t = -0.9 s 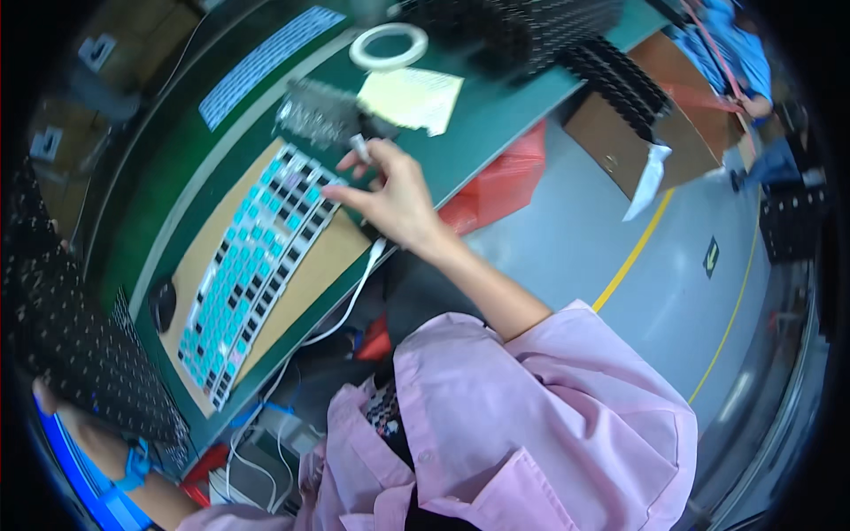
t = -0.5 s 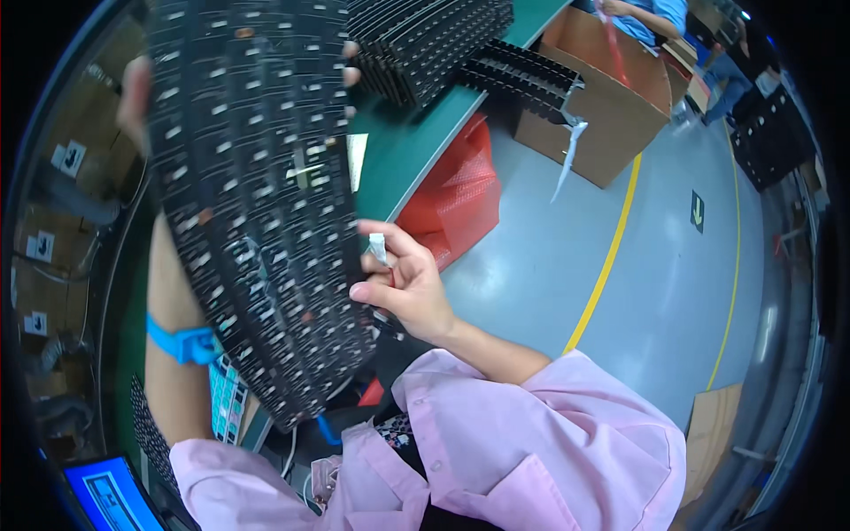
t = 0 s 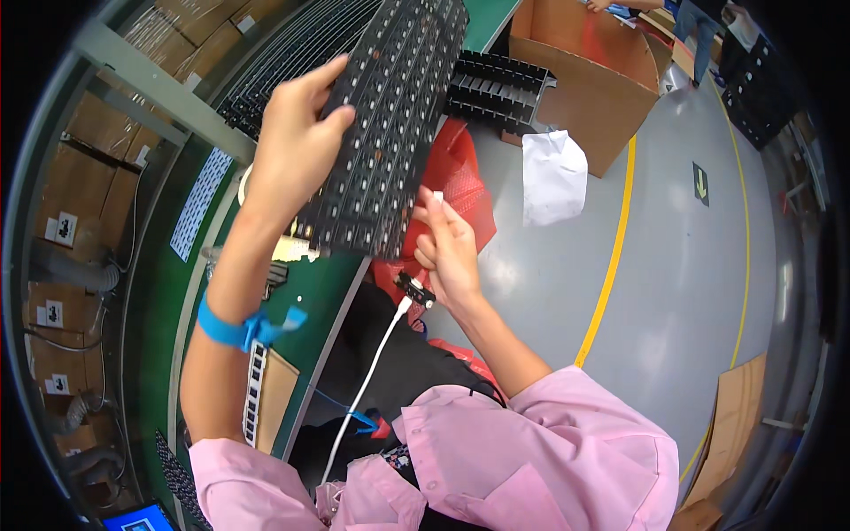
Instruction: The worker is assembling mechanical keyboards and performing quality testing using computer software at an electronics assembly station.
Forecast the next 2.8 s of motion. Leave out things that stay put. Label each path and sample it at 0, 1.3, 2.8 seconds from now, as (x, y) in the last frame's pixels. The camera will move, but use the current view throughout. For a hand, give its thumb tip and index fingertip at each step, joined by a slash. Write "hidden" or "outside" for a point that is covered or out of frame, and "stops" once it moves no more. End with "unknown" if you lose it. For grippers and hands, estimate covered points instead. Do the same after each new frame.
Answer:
white test cable with adapter board and connector: (409, 297) (323, 445) (290, 461)
left hand: (348, 111)/(342, 65) outside outside
right hand: (429, 209)/(413, 198) (307, 427)/(305, 429) (236, 419)/(244, 436)

